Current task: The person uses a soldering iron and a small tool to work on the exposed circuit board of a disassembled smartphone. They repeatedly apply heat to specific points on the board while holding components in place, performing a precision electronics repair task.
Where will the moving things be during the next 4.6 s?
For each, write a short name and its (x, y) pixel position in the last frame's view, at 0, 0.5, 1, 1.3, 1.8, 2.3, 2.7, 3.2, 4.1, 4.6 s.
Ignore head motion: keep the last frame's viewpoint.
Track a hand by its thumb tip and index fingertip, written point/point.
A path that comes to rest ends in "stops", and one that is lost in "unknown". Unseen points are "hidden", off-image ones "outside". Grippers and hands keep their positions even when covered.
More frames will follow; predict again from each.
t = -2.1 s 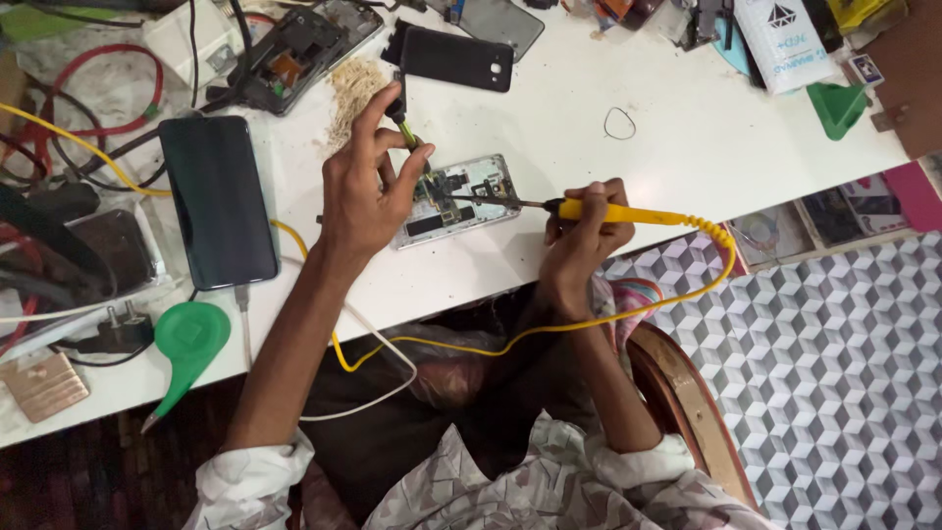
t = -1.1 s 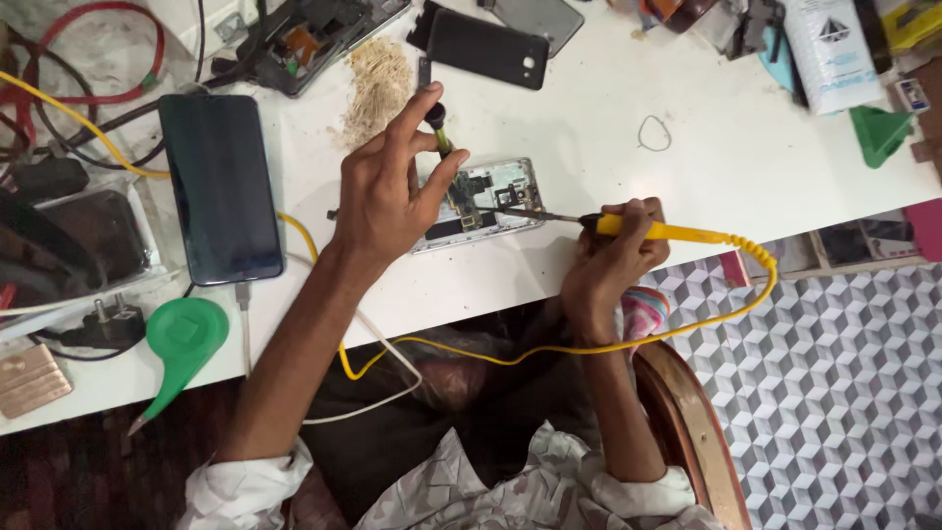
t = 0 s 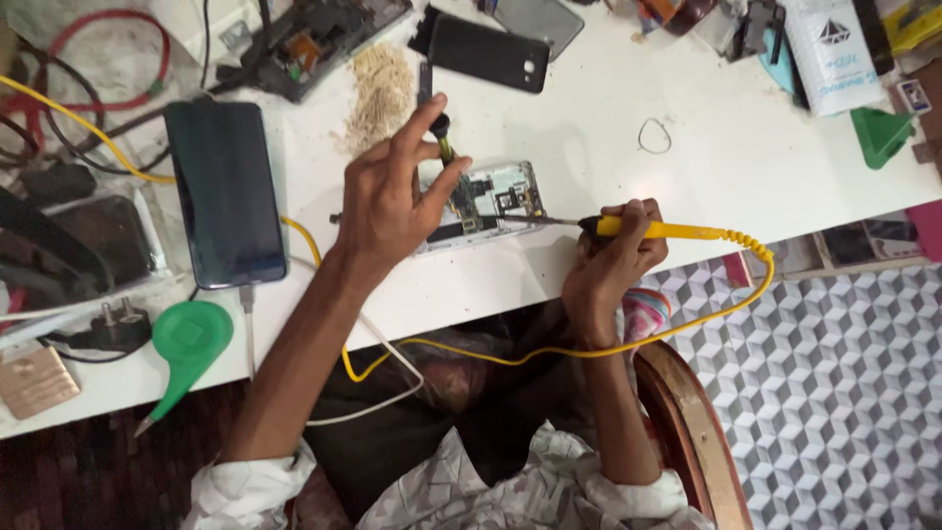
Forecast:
yellow soldering iron: (633, 228) (621, 222) (618, 220) (618, 217) (614, 206) (619, 207) (615, 211) (607, 208) (616, 213) (616, 214)
small green and black screwdriver: (446, 150) (443, 146) (443, 149) (428, 147) (420, 142) (423, 139) (430, 140) (433, 142) (426, 135) (419, 143)
left hand: (469, 160)/(435, 92) (464, 159)/(430, 92) (463, 159)/(430, 96) (450, 151)/(406, 93) (440, 141)/(406, 89) (442, 140)/(410, 88) (451, 148)/(421, 88) (448, 153)/(423, 93) (433, 142)/(412, 92) (426, 145)/(408, 99)
right hand: (639, 200)/(620, 220) (627, 195)/(604, 218) (626, 193)/(604, 216) (630, 186)/(603, 210) (621, 187)/(604, 186) (634, 190)/(610, 188) (627, 189)/(596, 197) (615, 182)/(585, 194) (623, 186)/(596, 201) (625, 187)/(599, 203)

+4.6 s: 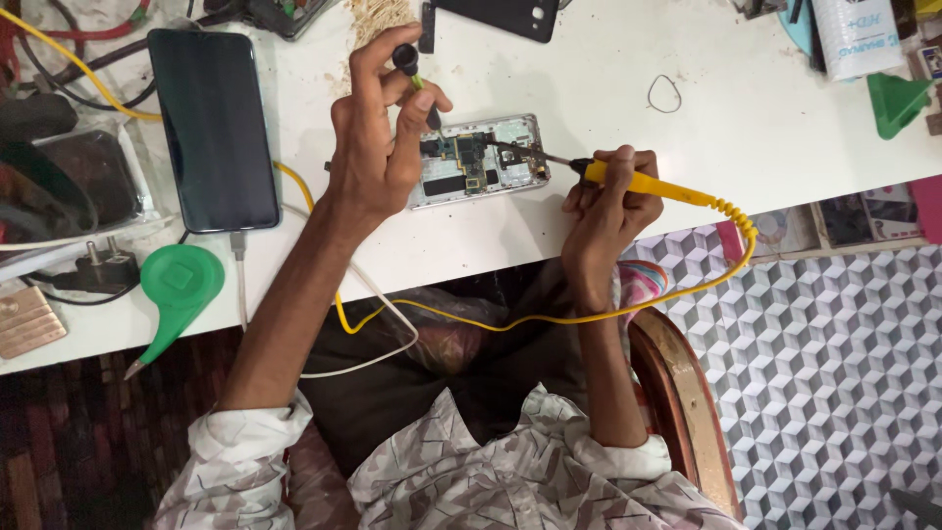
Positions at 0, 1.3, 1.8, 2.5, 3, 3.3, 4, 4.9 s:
yellow soldering iron: (620, 178) (618, 185) (627, 171) (626, 168) (622, 166) (620, 166) (622, 169) (592, 148)
left hand: (426, 89)/(409, 37) (441, 95)/(434, 31) (436, 95)/(431, 26) (433, 89)/(424, 17) (434, 89)/(426, 18) (432, 91)/(427, 18) (439, 88)/(434, 17) (443, 87)/(441, 18)
right hand: (631, 149)/(603, 166) (627, 156)/(600, 172) (642, 145)/(607, 159) (639, 140)/(604, 151) (636, 138)/(602, 150) (633, 140)/(598, 153) (624, 144)/(597, 157) (557, 140)/(567, 130)

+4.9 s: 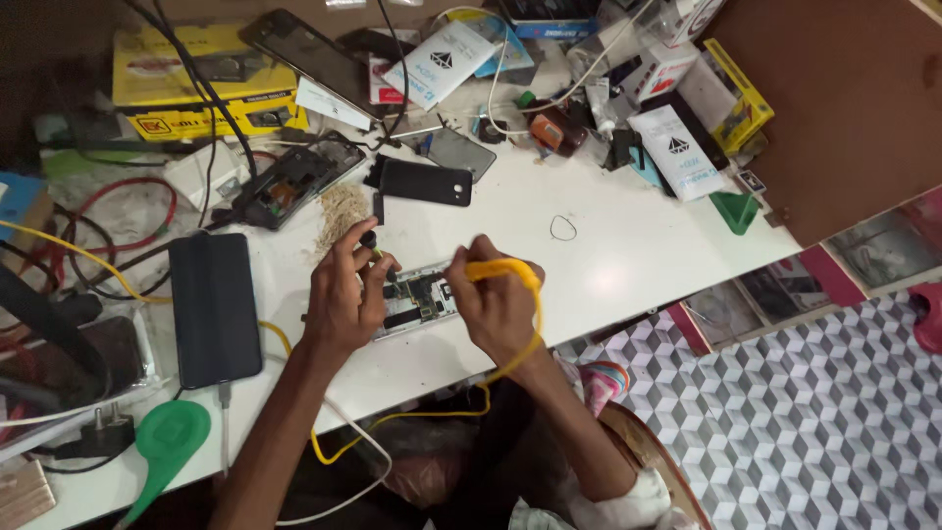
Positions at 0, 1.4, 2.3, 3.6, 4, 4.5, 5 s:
yellow soldering iron: (480, 271) (555, 296) (536, 294) (542, 297) (538, 290) (531, 287) (532, 286)
right hand: (456, 271)/(460, 263) (561, 270)/(537, 280) (538, 268)/(522, 291) (547, 271)/(527, 291) (541, 264)/(522, 286) stops

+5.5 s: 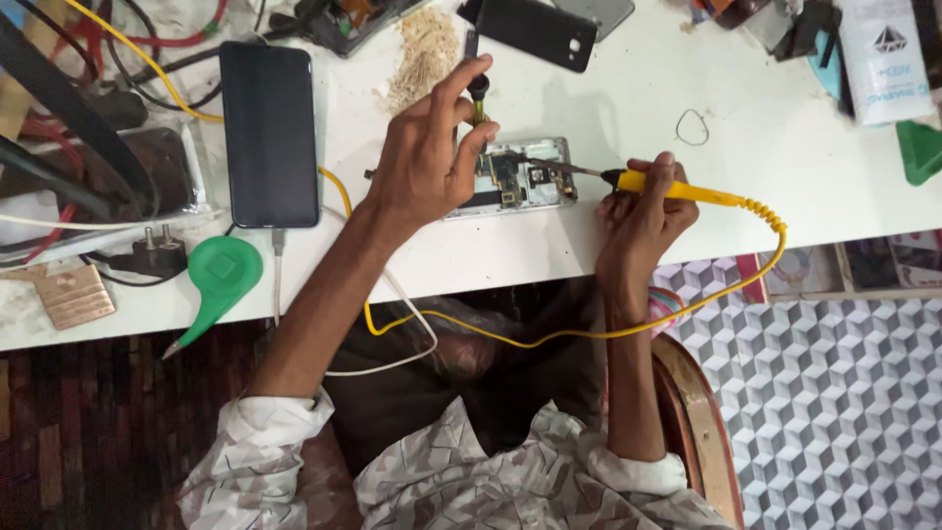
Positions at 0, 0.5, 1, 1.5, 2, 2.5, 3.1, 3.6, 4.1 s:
yellow soldering iron: (653, 185) (655, 186) (651, 187) (641, 205) (660, 198) (652, 197) (654, 204) (653, 208) (643, 218)
small green and black screwdriver: (478, 112) (481, 114) (478, 113) (480, 117) (477, 112) (480, 117) (497, 129) (505, 129) (505, 131)
left hand: (489, 124)/(482, 54) (489, 127)/(483, 58) (483, 126)/(479, 57) (488, 127)/(480, 60) (487, 125)/(479, 59) (488, 125)/(480, 63) (504, 138)/(499, 82) (514, 133)/(510, 75) (514, 135)/(512, 77)
right hand: (673, 157)/(631, 175) (673, 157)/(632, 173) (671, 158)/(631, 175) (658, 173)/(628, 193) (689, 175)/(645, 187) (674, 169)/(632, 182) (679, 173)/(637, 190) (676, 178)/(635, 196) (663, 187)/(625, 209)

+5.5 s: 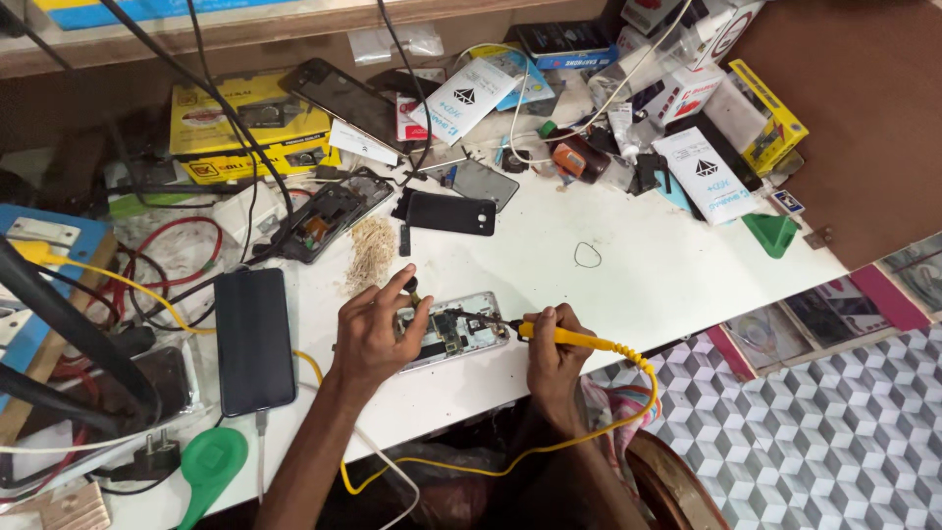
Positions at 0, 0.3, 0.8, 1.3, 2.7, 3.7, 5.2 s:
yellow soldering iron: (551, 334) (550, 338) (544, 339) (563, 321) (551, 325) (567, 325) (570, 332)
left hand: (426, 302)/(407, 269) (428, 305)/(409, 270) (420, 308)/(402, 273) (415, 305)/(393, 268) (417, 311)/(394, 273) (420, 314)/(394, 283) (422, 314)/(396, 284)
right hand: (548, 311)/(532, 333) (549, 310)/(536, 335) (542, 313)/(531, 340) (574, 298)/(546, 315) (550, 303)/(536, 324) (576, 302)/(554, 321) (581, 310)/(562, 328)

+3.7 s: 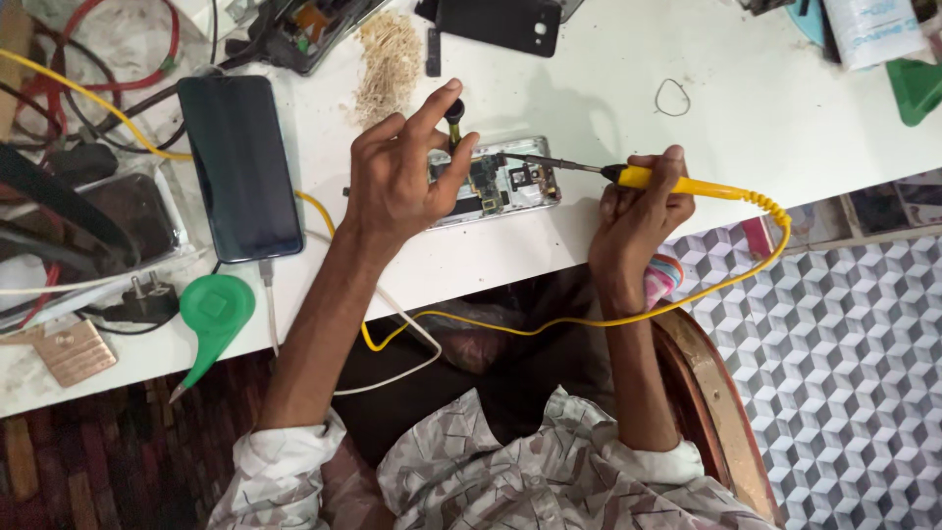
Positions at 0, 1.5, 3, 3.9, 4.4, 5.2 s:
yellow soldering iron: (655, 181) (654, 189) (649, 188) (645, 218) (605, 273) (584, 270)
right hand: (680, 153)/(637, 171) (682, 164)/(643, 180) (675, 161)/(634, 180) (674, 194)/(625, 204) (611, 256)/(591, 240) (569, 227)/(556, 243)

